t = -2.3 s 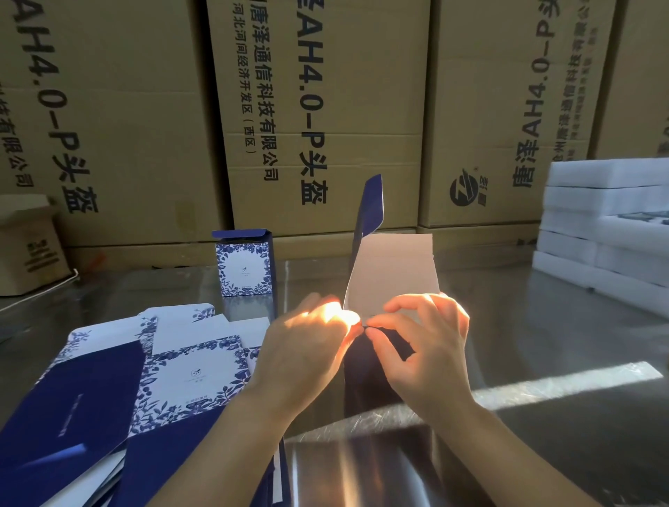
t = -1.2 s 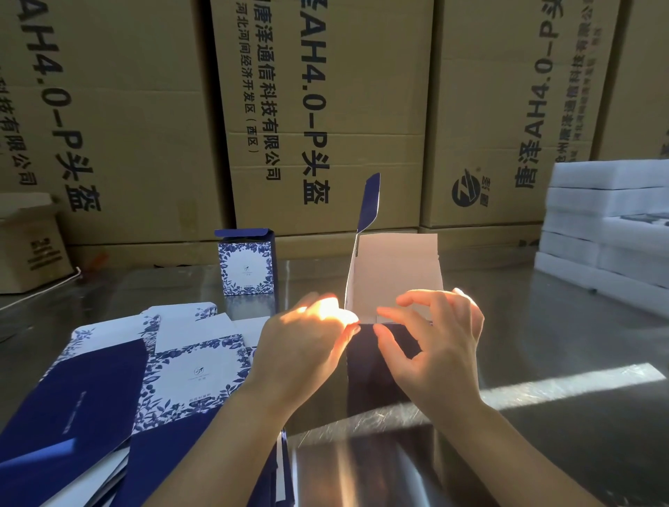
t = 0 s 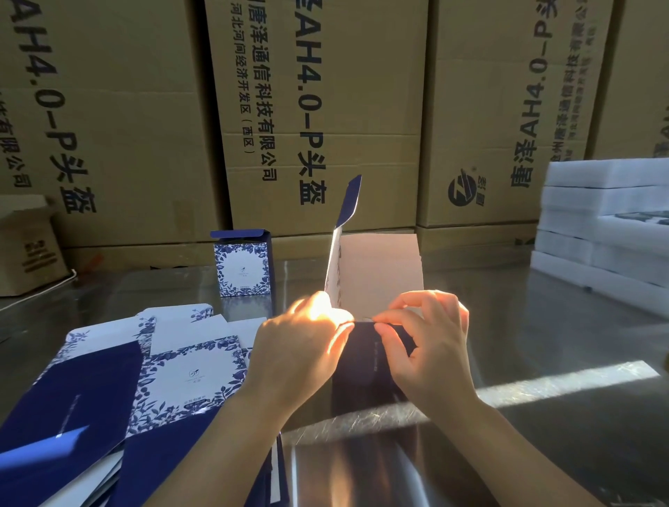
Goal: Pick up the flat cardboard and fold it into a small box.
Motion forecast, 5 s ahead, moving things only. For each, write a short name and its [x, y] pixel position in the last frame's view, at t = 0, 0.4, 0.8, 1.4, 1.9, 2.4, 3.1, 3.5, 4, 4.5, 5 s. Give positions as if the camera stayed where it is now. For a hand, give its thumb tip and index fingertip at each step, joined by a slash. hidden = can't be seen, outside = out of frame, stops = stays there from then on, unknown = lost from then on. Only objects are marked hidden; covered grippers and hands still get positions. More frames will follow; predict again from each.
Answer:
blue and white floral cardboard box: [374, 312] [371, 311] [369, 312] [358, 313] [353, 312] [349, 314] [343, 316] [341, 317] [347, 324] [354, 331] [342, 328]
left hand: [345, 330]/[341, 330] [364, 329]/[355, 332] [347, 332]/[343, 335] [339, 332]/[336, 329] [358, 333]/[346, 340] [343, 331]/[342, 330] [355, 344]/[346, 348] [348, 343]/[340, 345] [347, 331]/[346, 316] [364, 345]/[350, 293] [300, 313]/[276, 261]
right hand: [385, 321]/[377, 323] [380, 319]/[368, 323] [375, 321]/[366, 319] [380, 320]/[377, 324] [374, 322]/[369, 328] [373, 323]/[374, 324] [368, 331]/[366, 328] [378, 333]/[372, 332] [416, 290]/[422, 271] [422, 299]/[396, 309] [386, 327]/[369, 343]

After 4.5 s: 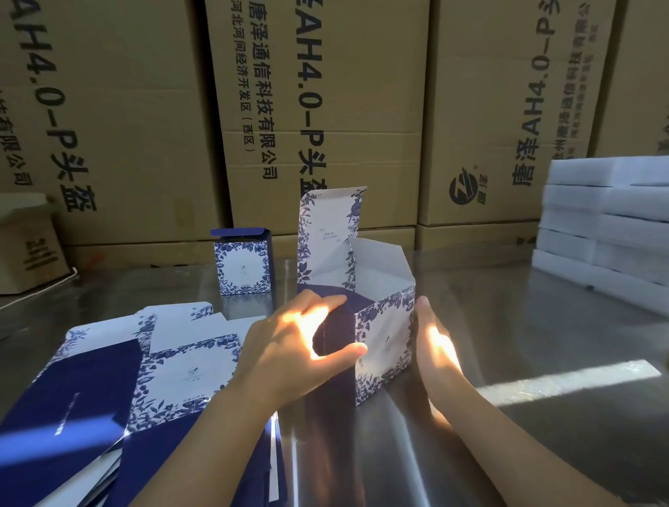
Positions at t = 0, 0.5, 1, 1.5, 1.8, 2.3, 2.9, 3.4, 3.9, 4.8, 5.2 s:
blue and white floral cardboard box: [353, 329] [342, 326] [337, 323] [335, 324] [345, 322] [359, 320] stops
left hand: [363, 343]/[349, 291] [299, 311]/[275, 259] [365, 336]/[368, 277] [354, 325]/[353, 277] [356, 328]/[367, 295] [361, 333]/[366, 317] [356, 317]/[353, 327] [353, 320]/[340, 341] [360, 324]/[352, 326] [353, 322]/[347, 328] [350, 323]/[341, 331]
right hand: [422, 297]/[396, 308] [385, 326]/[368, 341] [387, 337]/[381, 292] [381, 338]/[373, 297] [384, 325]/[375, 295] [383, 320]/[375, 298] [386, 315]/[371, 310] [387, 317]/[374, 320] [380, 319]/[366, 321] [384, 316]/[376, 314] [395, 312]/[380, 312]

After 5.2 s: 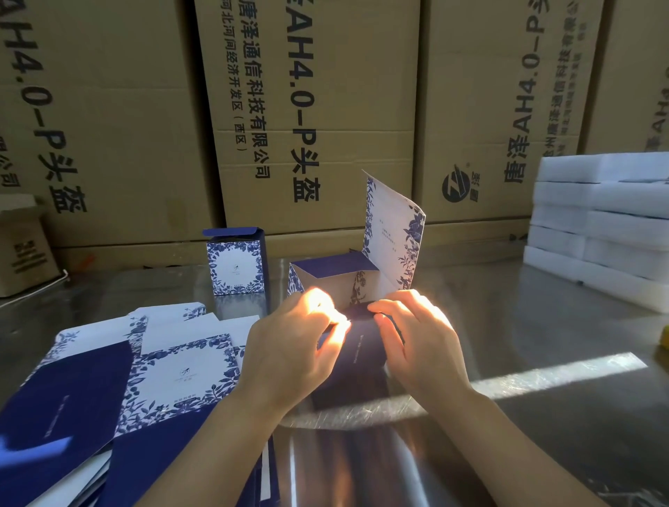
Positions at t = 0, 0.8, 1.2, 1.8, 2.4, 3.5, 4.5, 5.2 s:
blue and white floral cardboard box: [350, 317] [350, 316] [346, 312] [344, 314] [342, 315] [342, 323] [330, 337] [353, 344]
left hand: [341, 321]/[332, 329] [329, 326]/[324, 322] [332, 332]/[324, 328] [328, 332]/[321, 330] [333, 338]/[326, 334] [338, 317]/[330, 326] [271, 274]/[298, 297] [313, 298]/[298, 282]
right hand: [386, 310]/[372, 309] [390, 312]/[384, 305] [401, 314]/[395, 315] [403, 314]/[397, 304] [412, 314]/[404, 306] [395, 307]/[387, 296] [389, 303]/[383, 287] [395, 291]/[376, 297]

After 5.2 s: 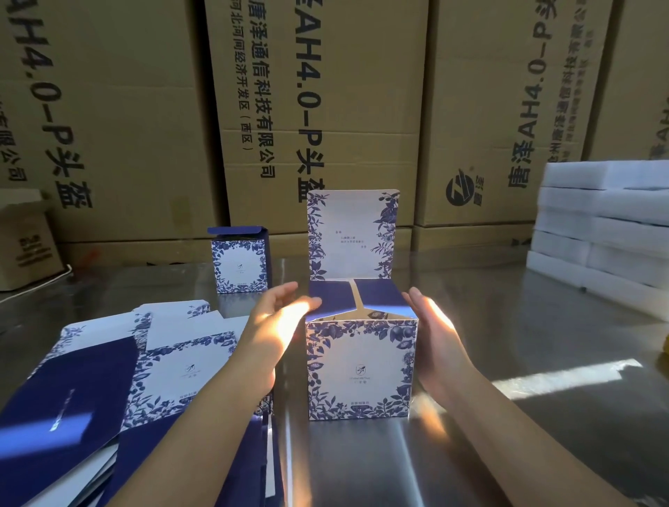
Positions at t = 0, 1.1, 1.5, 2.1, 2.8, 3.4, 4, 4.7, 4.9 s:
blue and white floral cardboard box: [358, 345] [351, 354] [351, 353] [351, 356] [352, 357] [357, 365] [357, 368] [355, 369] [355, 373]
left hand: [318, 298]/[304, 282] [311, 315]/[316, 280] [301, 305]/[311, 272] [297, 297]/[322, 283] [315, 304]/[327, 280] [322, 318]/[323, 318] [331, 303]/[339, 281] [346, 289]/[347, 294] [345, 289]/[344, 292]
right hand: [400, 293]/[382, 298] [391, 301]/[382, 280] [395, 300]/[384, 288] [406, 287]/[383, 282] [395, 299]/[380, 279] [389, 303]/[379, 304] [372, 291]/[373, 306] [344, 283]/[358, 304] [345, 286]/[350, 302]

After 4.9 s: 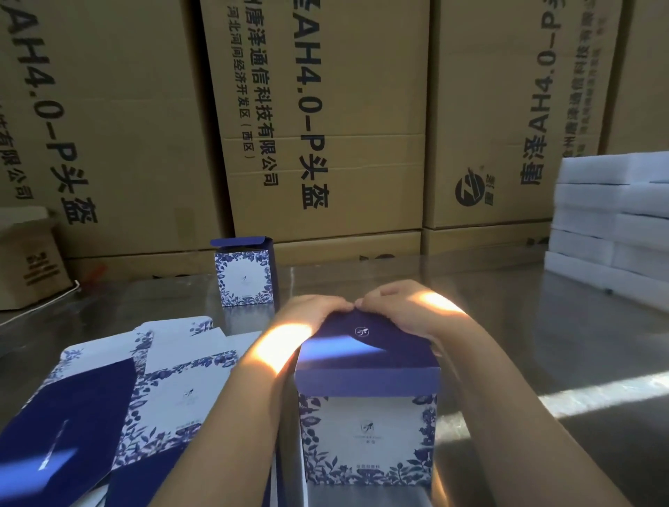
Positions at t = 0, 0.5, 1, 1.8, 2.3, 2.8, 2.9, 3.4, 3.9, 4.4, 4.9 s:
blue and white floral cardboard box: [366, 395] [367, 394] [368, 390] [368, 393] [369, 392] [367, 402] [367, 406] [366, 415] [349, 358] [347, 347] [347, 347]
left hand: [352, 303]/[351, 306] [352, 303]/[349, 314] [344, 301]/[343, 316] [337, 301]/[339, 311] [325, 307]/[320, 300] [312, 316]/[343, 317] [308, 317]/[351, 330] [350, 380]/[364, 340] [335, 334]/[345, 311] [345, 322]/[347, 306] [349, 316]/[351, 308]
right hand: [352, 301]/[358, 317] [351, 306]/[354, 308] [364, 310]/[363, 316] [384, 309]/[384, 316] [392, 300]/[401, 303] [390, 313]/[387, 315] [385, 321]/[380, 322] [392, 388]/[358, 339] [362, 330]/[350, 316] [355, 320]/[353, 306] [354, 316]/[350, 312]

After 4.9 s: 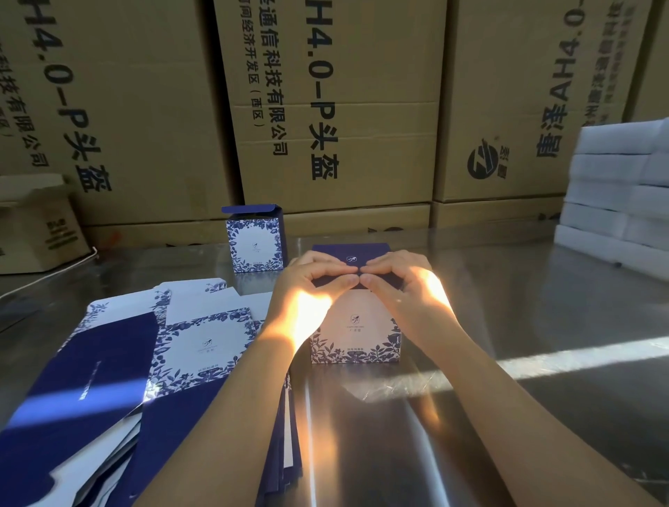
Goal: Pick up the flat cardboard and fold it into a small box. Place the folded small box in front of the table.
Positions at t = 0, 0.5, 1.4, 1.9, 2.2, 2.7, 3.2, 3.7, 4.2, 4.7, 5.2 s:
blue and white floral cardboard box: [355, 303] [355, 302] [355, 302] [355, 302] [355, 302] [355, 302] [356, 302] [349, 284] [332, 236] [315, 233] [311, 237]
left hand: [358, 275]/[361, 266] [349, 279]/[347, 266] [339, 278]/[338, 268] [334, 282]/[333, 269] [329, 284]/[331, 270] [329, 279]/[331, 271] [339, 283]/[338, 268] [332, 262]/[333, 246] [314, 223]/[315, 210] [301, 214]/[299, 203] [296, 224]/[300, 215]
right hand: [363, 276]/[359, 271] [366, 280]/[367, 264] [377, 279]/[376, 265] [384, 279]/[382, 268] [388, 279]/[385, 267] [387, 278]/[384, 265] [383, 282]/[383, 267] [370, 263]/[368, 255] [354, 224]/[350, 213] [335, 218]/[331, 210] [330, 222]/[326, 214]

